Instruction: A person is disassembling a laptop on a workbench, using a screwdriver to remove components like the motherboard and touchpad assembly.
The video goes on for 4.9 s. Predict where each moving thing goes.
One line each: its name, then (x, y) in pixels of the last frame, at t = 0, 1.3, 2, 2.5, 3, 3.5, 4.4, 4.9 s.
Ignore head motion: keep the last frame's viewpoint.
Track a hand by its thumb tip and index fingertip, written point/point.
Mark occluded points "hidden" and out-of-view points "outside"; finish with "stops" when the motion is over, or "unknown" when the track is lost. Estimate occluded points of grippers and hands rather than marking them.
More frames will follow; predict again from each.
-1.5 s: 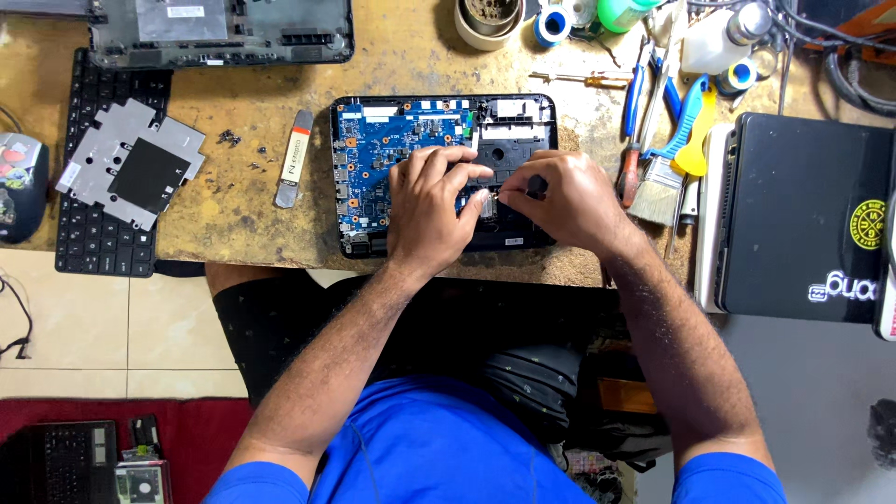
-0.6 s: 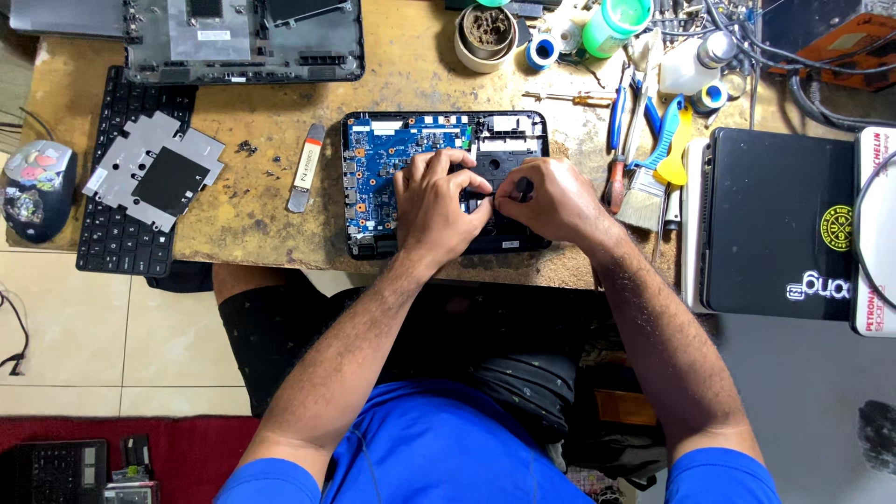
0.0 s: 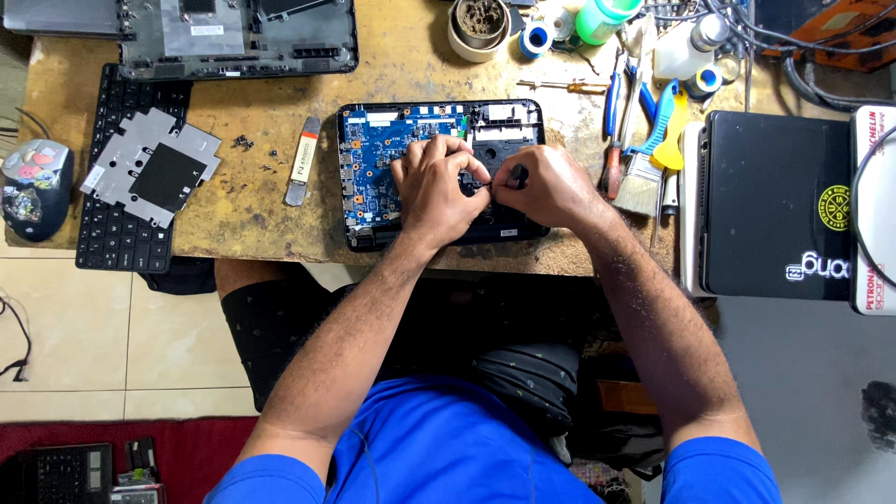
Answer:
black and silver precision screwdriver: hidden hidden (597, 186) (509, 175) (522, 167) (483, 165) (491, 112) (475, 85)
left hand: (481, 194)/(480, 186) (476, 205)/(478, 202) (317, 208)/(320, 204) (262, 159)/(260, 157) (265, 142)/(265, 153) (389, 150)/(399, 149) (404, 142)/(417, 128) (454, 155)/(447, 125)
right hand: (491, 195)/(498, 190) (493, 218)/(500, 205) (573, 194)/(539, 146) (547, 194)/(534, 174) (538, 190)/(539, 169) (488, 166)/(497, 159) (501, 112)/(500, 100) (476, 79)/(480, 75)

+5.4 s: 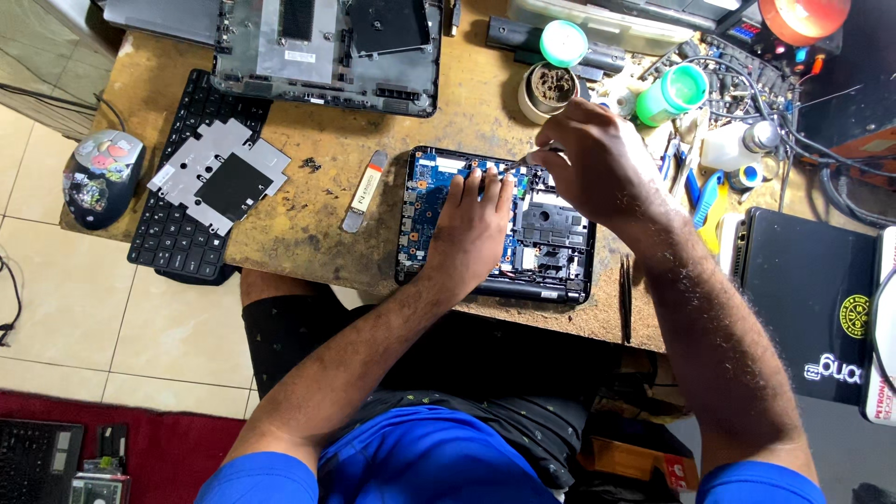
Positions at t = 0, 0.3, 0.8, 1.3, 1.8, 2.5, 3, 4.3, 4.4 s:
black and silver precision screwdriver: (536, 157) (523, 156) (522, 157) (533, 145) (533, 152) (525, 154) (566, 140) (545, 213) (546, 214)
left hand: (507, 211)/(509, 178) (508, 209)/(509, 178) (516, 212)/(510, 179) (504, 237)/(493, 197) (454, 235)/(455, 217) (454, 234)/(453, 220) (412, 228)/(415, 221) (250, 215)/(167, 110) (250, 213)/(163, 103)
right hand: (538, 153)/(538, 150) (528, 150)/(537, 152) (526, 134)/(527, 132) (528, 147)/(514, 92) (540, 142)/(535, 119) (531, 150)/(536, 141) (559, 142)/(568, 126) (558, 233)/(563, 227) (557, 232)/(562, 227)

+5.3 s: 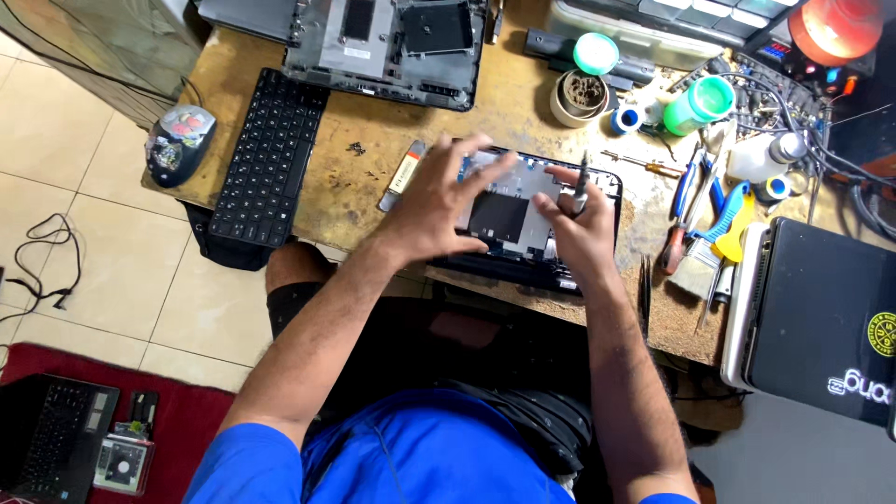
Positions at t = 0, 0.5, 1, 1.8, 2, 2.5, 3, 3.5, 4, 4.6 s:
silver metal shield plate with black patch: (507, 206) (493, 204) (488, 204) (489, 204) (489, 204) (494, 203) (493, 202) (483, 201) stops
black and silver precision screwdriver: (580, 190) (548, 185) (541, 187) (545, 186) (546, 185) (548, 185) (546, 181) (597, 188) (592, 200) (556, 224)
left hand: (484, 244)/(511, 156) (466, 198)/(463, 161) (459, 201)/(460, 170) (465, 208)/(468, 176) (465, 208)/(467, 177) (478, 218)/(484, 193) (491, 241)/(497, 220) (353, 168)/(358, 165) (379, 177)/(370, 179) (473, 218)/(466, 216)
right hand: (539, 198)/(547, 171) (518, 203)/(532, 176) (515, 198)/(528, 173) (516, 201)/(530, 178) (518, 201)/(531, 178) (519, 202)/(532, 180) (525, 194)/(541, 171) (578, 218)/(605, 184) (574, 226)/(602, 193) (553, 230)/(569, 215)

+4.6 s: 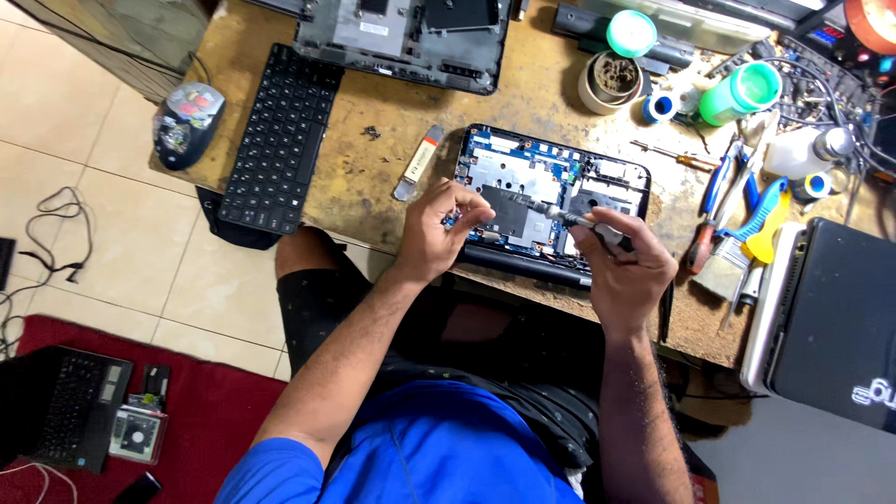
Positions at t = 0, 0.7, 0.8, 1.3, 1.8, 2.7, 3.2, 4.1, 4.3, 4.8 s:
black and silver precision screwdriver: (581, 223) (558, 226) (557, 223) (565, 220) (552, 227) (537, 224) (523, 222) (533, 220) (526, 222) (520, 225)
left hand: (493, 213)/(485, 210) (481, 205)/(482, 203) (476, 203)/(478, 200) (484, 208)/(495, 201) (505, 231)/(512, 226) (504, 232)/(514, 226) (505, 232)/(514, 227) (505, 230)/(515, 223) (502, 224)/(503, 220) (491, 213)/(503, 212)
right hand: (577, 229)/(595, 214) (563, 232)/(574, 218) (567, 229)/(577, 216) (574, 219)/(577, 208) (560, 216)/(560, 211) (542, 215)/(539, 210) (518, 219)/(514, 202) (537, 220)/(526, 194) (531, 215)/(529, 196) (527, 216)/(519, 199)

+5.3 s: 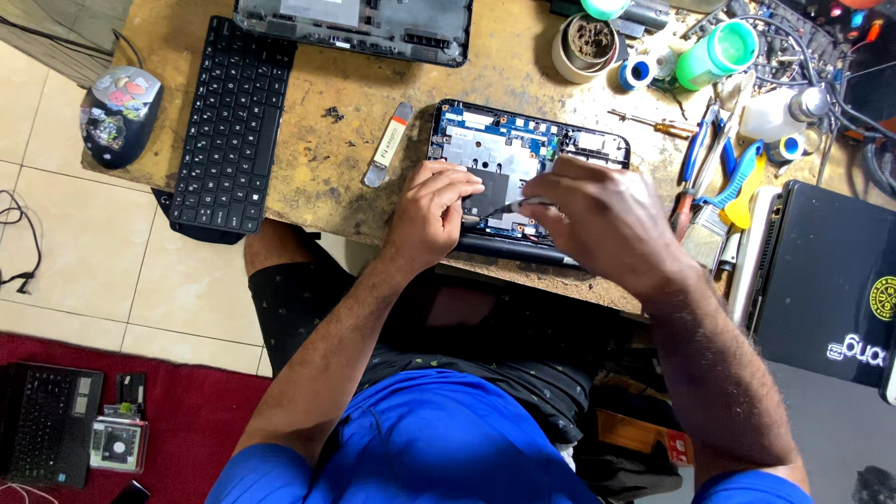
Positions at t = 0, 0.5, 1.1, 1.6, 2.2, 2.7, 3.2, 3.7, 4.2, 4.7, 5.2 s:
black and silver precision screwdriver: (521, 204) (560, 228) (559, 217) (534, 217) (520, 154) (488, 156) stops
left hand: (458, 195)/(482, 193) (341, 146)/(351, 139) (375, 135)/(372, 143) (464, 201)/(461, 204) (466, 195)/(468, 188) (468, 193)/(468, 189) (468, 194)/(467, 189) (470, 195)/(470, 190) (468, 195)/(469, 190) (468, 198)/(473, 184) (474, 201)/(480, 185)
right hand: (529, 202)/(524, 195) (551, 228)/(556, 216) (562, 217)/(565, 207) (540, 219)/(547, 210) (522, 145)/(523, 145) (495, 152)/(495, 147) (488, 139)/(492, 130) (490, 147)/(474, 122) (486, 145)/(485, 122) (494, 146)/(501, 146) (482, 144)/(497, 136)

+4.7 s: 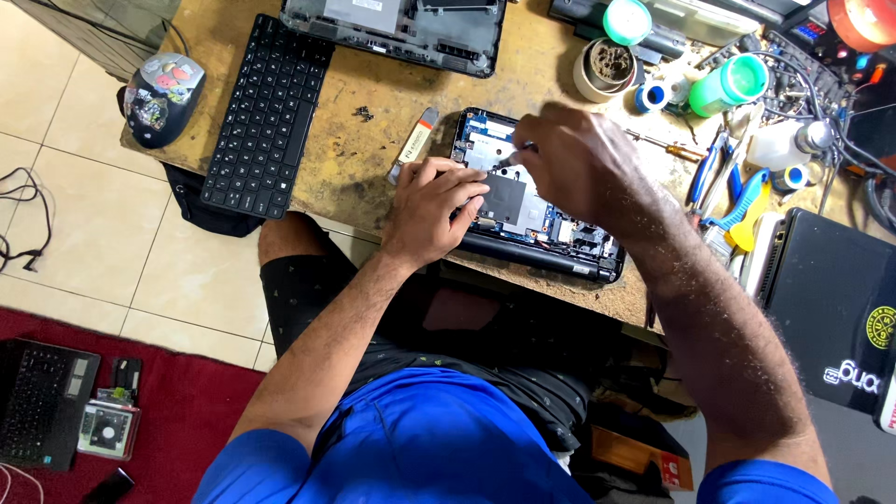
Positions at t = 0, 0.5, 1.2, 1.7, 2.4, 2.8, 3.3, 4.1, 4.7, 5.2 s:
black and silver precision screwdriver: (510, 161) (506, 158) (513, 155) (529, 152) (544, 184) (545, 184) (575, 163) (527, 158) (508, 160) (509, 158)
left hand: (482, 200)/(487, 187) (488, 204)/(494, 189) (482, 201)/(489, 190) (478, 193)/(482, 185) (473, 200)/(469, 194) (472, 201)/(471, 187) (493, 218)/(493, 195) (488, 209)/(490, 193) stops
right hand: (512, 152)/(518, 152) (501, 148)/(516, 141) (500, 157)/(515, 137) (536, 154)/(529, 147) (551, 182)/(555, 176) (546, 182)/(548, 174) (587, 159)/(586, 154) (536, 150)/(535, 149) (513, 157)/(508, 152) (504, 159)/(501, 137)

